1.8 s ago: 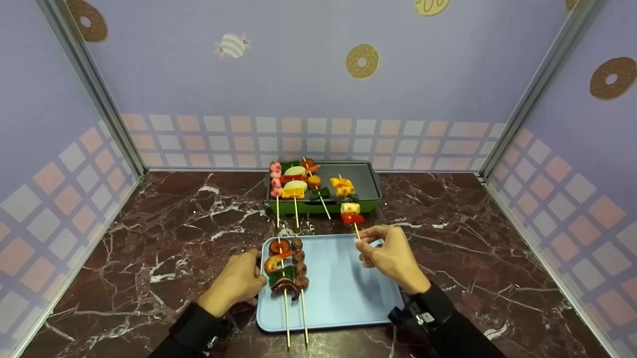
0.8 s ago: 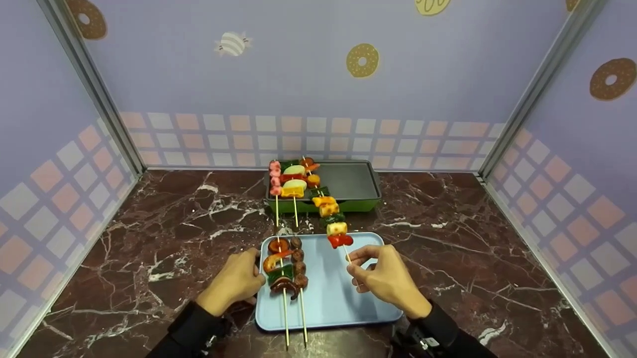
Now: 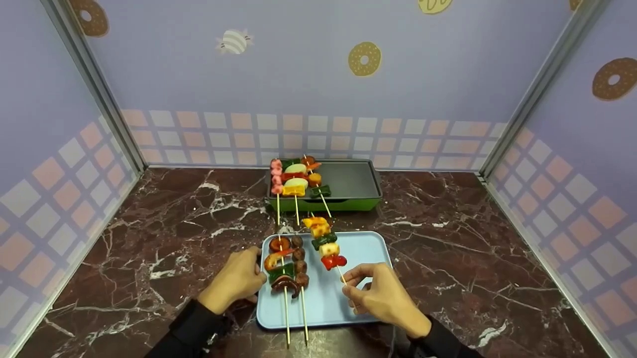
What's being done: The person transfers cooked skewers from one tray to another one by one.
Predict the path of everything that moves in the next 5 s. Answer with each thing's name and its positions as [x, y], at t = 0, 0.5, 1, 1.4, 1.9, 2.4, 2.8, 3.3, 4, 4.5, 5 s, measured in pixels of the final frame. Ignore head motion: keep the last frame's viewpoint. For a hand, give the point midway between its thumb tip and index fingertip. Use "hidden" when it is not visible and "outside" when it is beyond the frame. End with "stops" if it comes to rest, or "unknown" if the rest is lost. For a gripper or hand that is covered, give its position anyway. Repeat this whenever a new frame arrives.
skewer with yellow, green, white and red pieces: [327, 247] [323, 259] [318, 266] stops
right hand: [339, 283] [334, 293] [323, 303] [317, 307] [319, 305] [323, 300] [326, 294] [339, 255] [343, 205] [335, 198] [326, 198]

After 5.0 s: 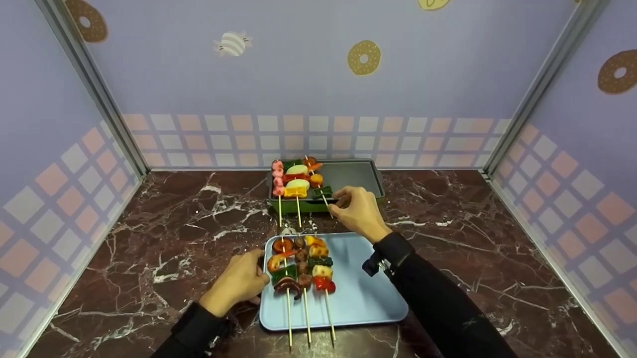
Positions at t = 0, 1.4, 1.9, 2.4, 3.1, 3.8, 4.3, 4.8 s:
shrimp skewer with mushroom, orange ball and green pepper: [317, 180] [319, 180] [322, 180] [325, 180] [330, 181] [334, 182] [339, 186] [342, 193]
right hand: [328, 199] [326, 203] [330, 204] [331, 204] [335, 206] [339, 208] [343, 215] [347, 225]

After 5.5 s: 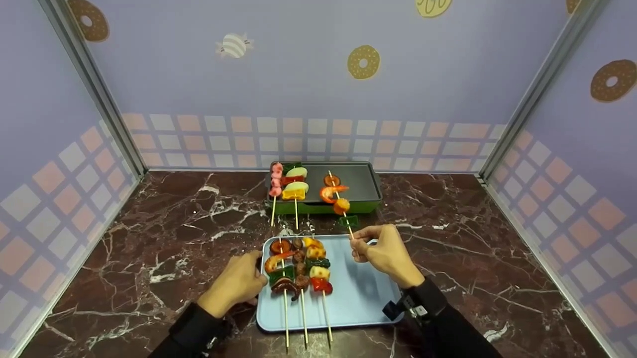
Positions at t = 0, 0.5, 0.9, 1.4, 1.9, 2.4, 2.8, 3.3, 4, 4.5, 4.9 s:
shrimp skewer with mushroom, orange ball and green pepper: [341, 206] [342, 212] [343, 223] [343, 236] [342, 252] [340, 264] [339, 272] stops
right hand: [348, 238] [350, 246] [350, 257] [353, 273] [353, 291] [352, 301] [350, 310] [346, 314] [346, 312] [347, 308] [352, 294]

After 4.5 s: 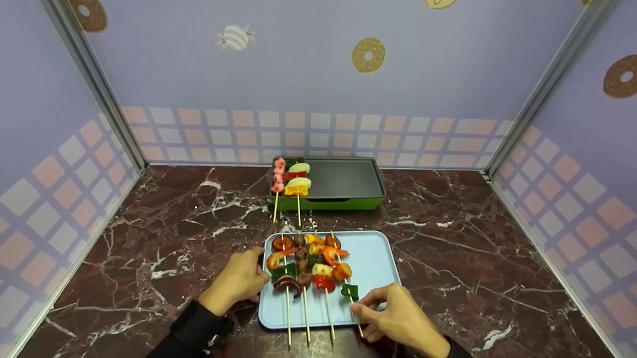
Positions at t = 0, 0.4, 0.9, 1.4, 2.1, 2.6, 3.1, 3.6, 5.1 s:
right hand: [350, 307] [355, 292] [359, 246] [345, 221] [323, 205] [309, 202] [299, 203] [293, 205] [306, 205]

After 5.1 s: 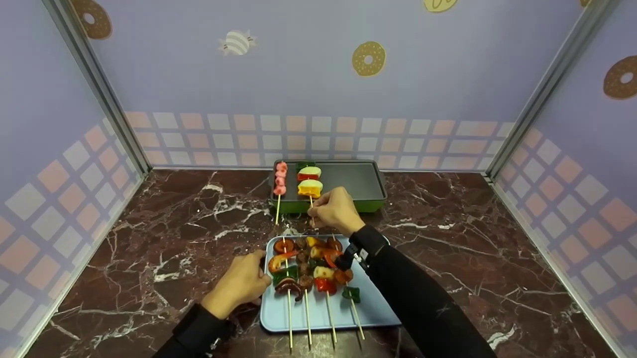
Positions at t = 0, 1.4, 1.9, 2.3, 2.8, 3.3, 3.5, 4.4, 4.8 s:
onion and bell pepper skewer: [311, 185] [330, 186] [336, 187] [342, 193] [347, 199] [352, 206] [353, 209] [362, 225] [366, 233]
right hand: [307, 208] [329, 211] [334, 215] [339, 222] [346, 229] [352, 238] [353, 241] [363, 259] [367, 268]

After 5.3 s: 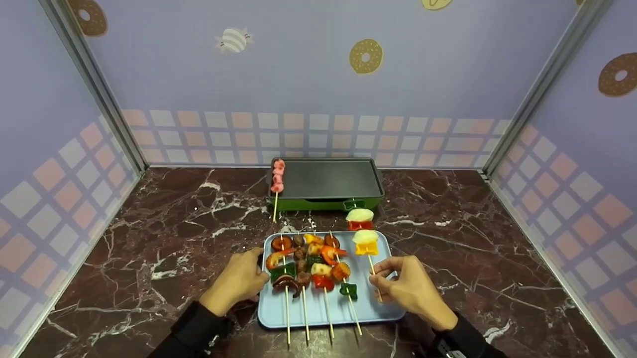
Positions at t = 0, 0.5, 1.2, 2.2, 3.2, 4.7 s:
onion and bell pepper skewer: [365, 237] [364, 249] [361, 260] [359, 270] stops
right hand: [367, 274] [369, 286] [368, 296] [367, 308] [363, 307] [379, 273]

